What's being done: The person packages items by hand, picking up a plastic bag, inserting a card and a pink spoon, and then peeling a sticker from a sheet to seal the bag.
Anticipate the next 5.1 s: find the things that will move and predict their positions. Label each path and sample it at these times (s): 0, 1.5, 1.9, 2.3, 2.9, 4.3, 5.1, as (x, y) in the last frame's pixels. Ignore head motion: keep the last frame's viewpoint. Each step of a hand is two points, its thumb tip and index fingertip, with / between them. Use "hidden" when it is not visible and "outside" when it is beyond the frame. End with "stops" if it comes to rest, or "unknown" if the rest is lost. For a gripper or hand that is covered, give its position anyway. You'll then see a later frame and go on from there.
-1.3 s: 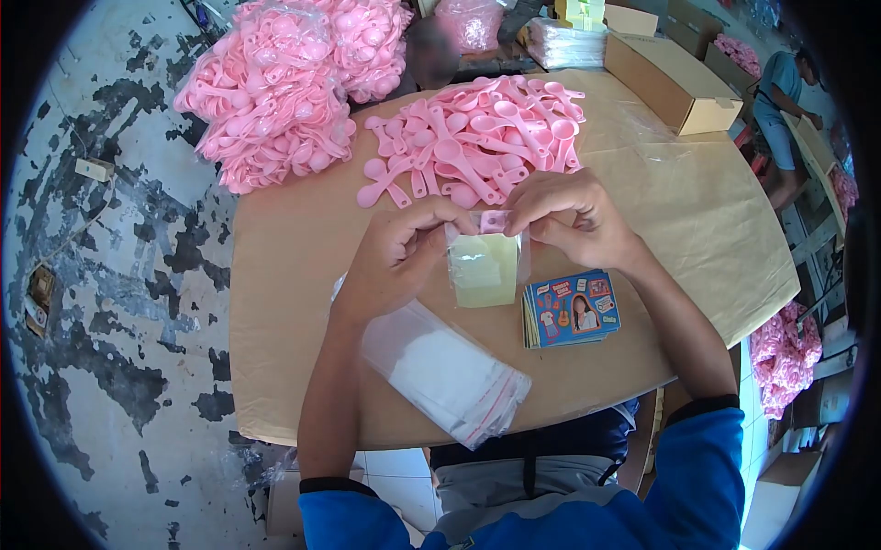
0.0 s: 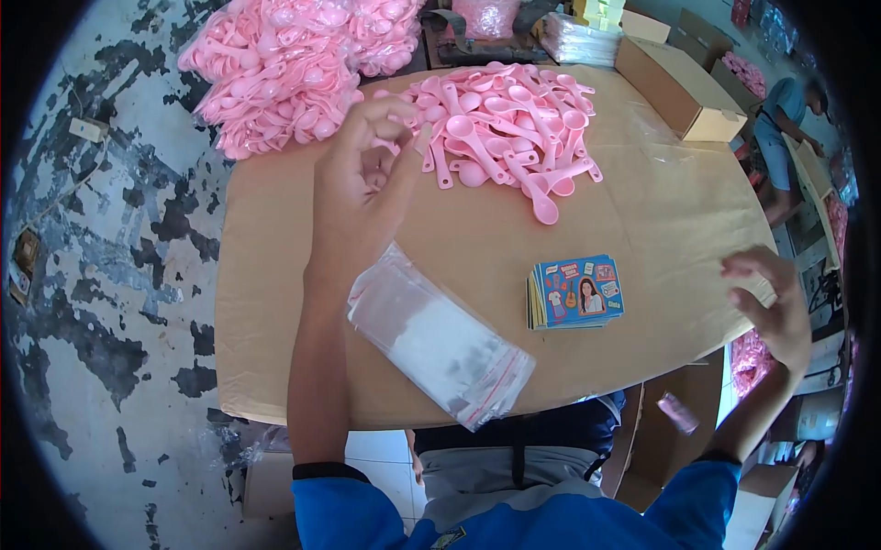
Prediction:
clear plastic bag: hidden (450, 178) (442, 184) (416, 171) (417, 169) (502, 212) (441, 171)
blue picture card with yellow back: (578, 290) (578, 290) (574, 251) (534, 190) (574, 173) (490, 195) (387, 171)
left hand: (426, 143)/(415, 114) (498, 175)/(524, 191) (497, 183)/(493, 177) (478, 165)/(471, 151) (473, 156)/(474, 152) (472, 160)/(508, 139) (457, 158)/(421, 127)
right hand: (724, 302)/(730, 262) (563, 255)/(560, 229) (577, 250)/(582, 233) (560, 176)/(555, 190) (585, 168)/(574, 187) (524, 202)/(519, 208) (586, 149)/(583, 143)

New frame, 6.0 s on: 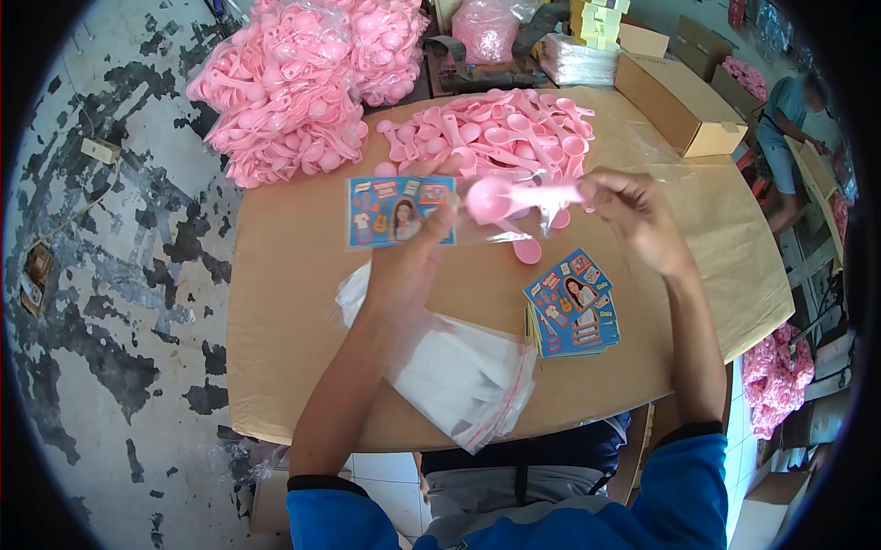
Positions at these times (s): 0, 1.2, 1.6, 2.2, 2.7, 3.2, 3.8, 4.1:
clear plastic bag: (454, 210) (491, 240) (484, 244) (479, 267) (466, 241) (472, 228) (476, 221) (478, 223)
blue picture card with yellow back: (402, 210) (501, 263) (485, 274) (472, 298) (468, 267) (471, 256) stops
pink plastic spoon: (526, 198) (476, 231) (466, 240) (456, 235) (448, 231) (455, 221) stops
left hand: (450, 203)/(434, 163) (500, 249)/(507, 222) (451, 206)/(460, 188) (468, 223)/(479, 214) (443, 189)/(460, 178) (449, 196)/(464, 196) (449, 196)/(467, 189) (454, 195)/(470, 186)
right hand: (588, 192)/(573, 198) (486, 145)/(486, 111) (492, 174)/(478, 159) (487, 207)/(478, 187) (652, 85)/(635, 97) (640, 103)/(629, 95) (649, 123)/(642, 142) (653, 133)/(644, 141)

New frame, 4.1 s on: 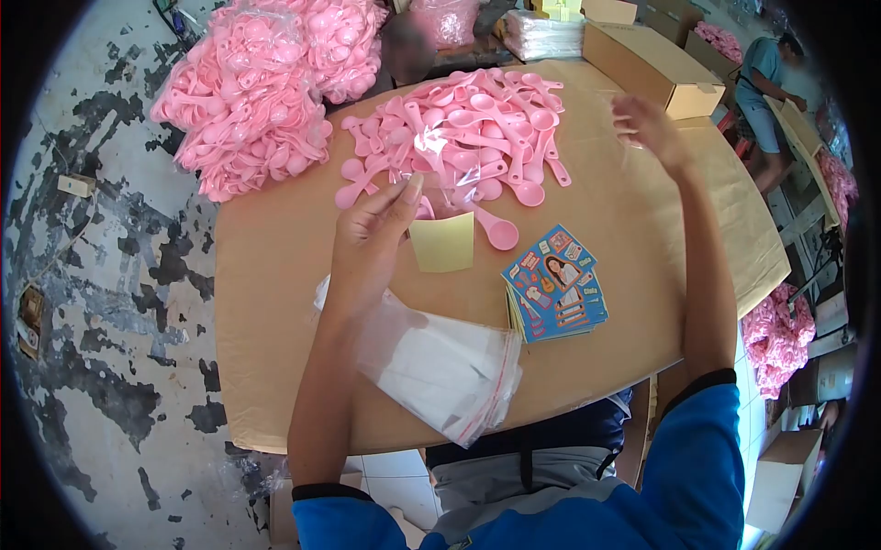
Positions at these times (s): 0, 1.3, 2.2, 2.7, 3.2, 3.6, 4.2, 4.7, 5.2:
clear plastic bag: (442, 210) (450, 215) (440, 220) (556, 254) (516, 234) (500, 224) (459, 209) (473, 220) (464, 228)
blue picture card with yellow back: (443, 242) (449, 248) (440, 245) hidden hidden hidden (458, 242) (478, 243) (463, 247)
pink plastic spoon: (424, 210) (434, 215) (424, 214) hidden hidden hidden (438, 208) (457, 201) (454, 204)
left hand: (412, 184)/(430, 173) (427, 191)/(448, 182) (416, 187)/(441, 193) (577, 203)/(573, 172) (547, 187)/(552, 176) (494, 177)/(502, 173) (423, 168)/(455, 173) (443, 192)/(451, 177) (440, 194)/(452, 178)
right hand: (624, 99)/(616, 108) (664, 82)/(631, 95) (620, 68)/(571, 107) outside (579, 23)/(523, 46) (622, 124)/(607, 127) (536, 187)/(518, 157) (488, 187)/(477, 180) (476, 212)/(463, 191)

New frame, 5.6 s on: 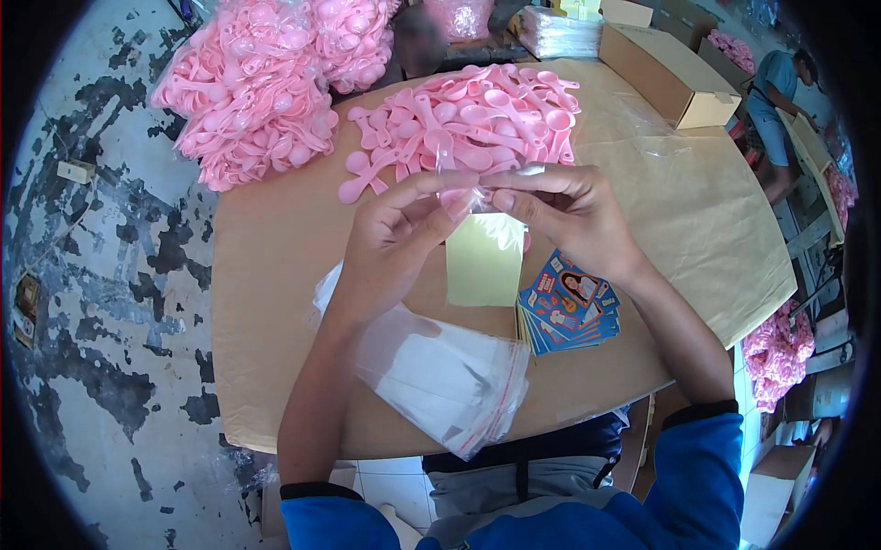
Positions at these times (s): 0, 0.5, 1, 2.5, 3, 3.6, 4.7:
clear plastic bag: (485, 247) (478, 258) (471, 269) hidden hidden hidden hidden
blue picture card with yellow back: (485, 260) (474, 269) (467, 282) hidden hidden hidden hidden
clear plastic bag: hidden hidden hidden (425, 386) (441, 371) (448, 241) (394, 209)
blue picture card with yellow back: (566, 287) (566, 287) (566, 287) (566, 287) (566, 287) (566, 287) (535, 194)
clear plastic bag: hidden hidden hidden hidden hidden (498, 305) (471, 322)
left hand: (461, 200)/(476, 185) (442, 217)/(453, 218) (446, 229)/(436, 223) (395, 353)/(403, 338) (415, 403)/(435, 388) (487, 230)/(507, 223) (452, 201)/(448, 184)
right hand: (505, 199)/(484, 182) (539, 226)/(514, 227) (538, 234)/(515, 239) (451, 328)/(446, 297) (450, 332)/(454, 329) (501, 221)/(496, 228) (559, 205)/(557, 204)

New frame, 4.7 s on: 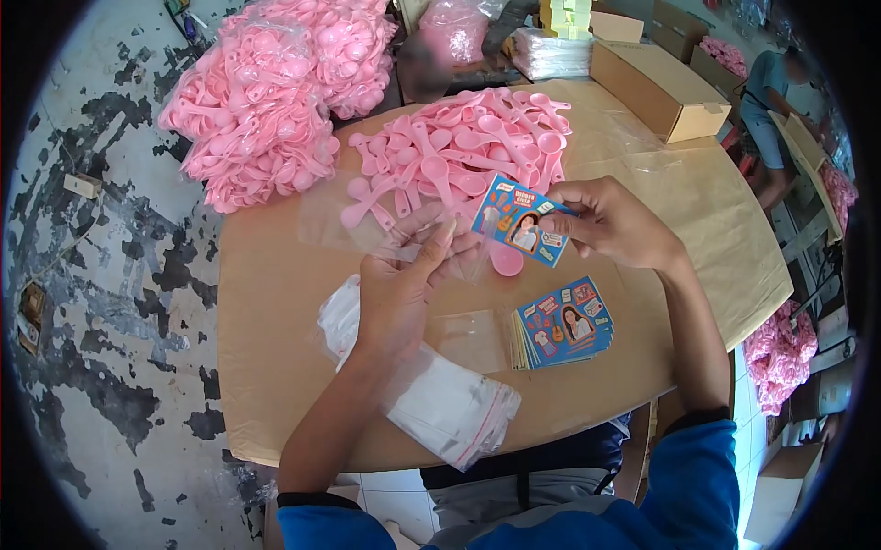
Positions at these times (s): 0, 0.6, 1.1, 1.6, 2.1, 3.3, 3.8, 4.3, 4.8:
clear plastic bag: (392, 236) (385, 231) (434, 241) (452, 249) (432, 246) (402, 228) (373, 238) (492, 125) (457, 243)
blue picture card with yellow back: (522, 220) (494, 249) (471, 242) (452, 242) (383, 250) (352, 232) (314, 245) (428, 139) (452, 262)
pink plastic spoon: hidden hidden hidden hidden hidden (527, 207) (464, 230) (529, 120) (466, 239)
left hand: (445, 228)/(442, 212) (452, 231)/(441, 205) (469, 243)/(470, 230) (439, 238)/(439, 199) (459, 251)/(427, 204) (423, 228)/(393, 187) (423, 233)/(411, 186) (367, 203)/(378, 178) (491, 272)/(474, 226)
right hand: (546, 228)/(545, 227) (512, 254)/(504, 244) (499, 252)/(485, 247) (487, 254)/(481, 255) (523, 206)/(498, 222) (554, 213)/(538, 210) (514, 236)/(484, 218) (571, 96)/(565, 101) (445, 195)/(446, 189)

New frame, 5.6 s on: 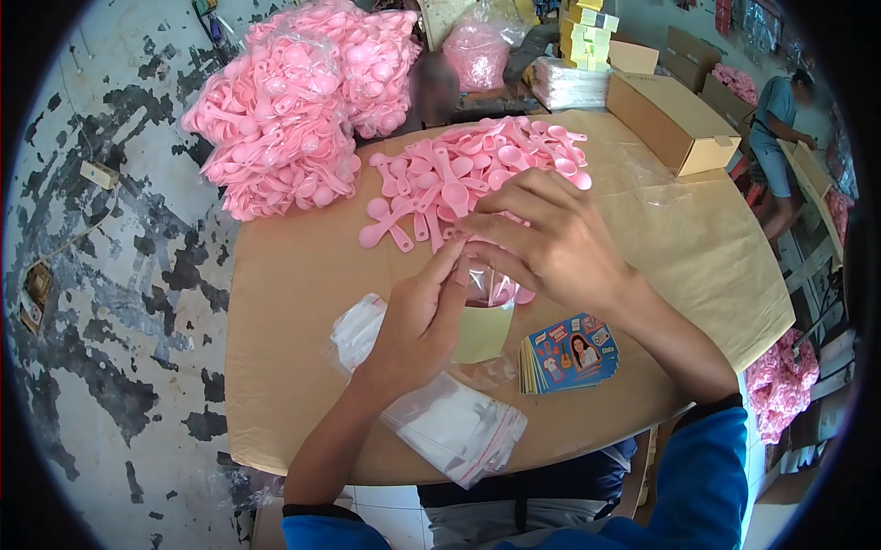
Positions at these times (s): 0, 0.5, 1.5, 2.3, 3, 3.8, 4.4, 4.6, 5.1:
clear plastic bag: (482, 296) (487, 294) (487, 276) (485, 282) (487, 278) (491, 298) (494, 295) (496, 311) (495, 333)
blue picture card with yellow back: (482, 333) (484, 326) (484, 314) (483, 316) (484, 315) (490, 319) (491, 321) (496, 325) (493, 346)
pink plastic spoon: (501, 293) (511, 291) (507, 276) (507, 277) (506, 276) (505, 265) (513, 272) (508, 270) (514, 290)
left hand: (461, 274)/(467, 231) (464, 274)/(477, 240) (455, 248)/(473, 218) (452, 250)/(468, 222) (450, 247)/(467, 218) (454, 249)/(480, 242) (481, 268)/(494, 252) (479, 271)/(490, 252) (473, 294)/(483, 297)
right hand: (483, 251)/(477, 229) (495, 233)/(497, 230) (652, 152)/(636, 136) (664, 186)/(662, 185) (669, 216)/(656, 209) (513, 286)/(502, 259) (518, 283)/(500, 262) (524, 269)/(506, 252) (545, 293)/(527, 304)

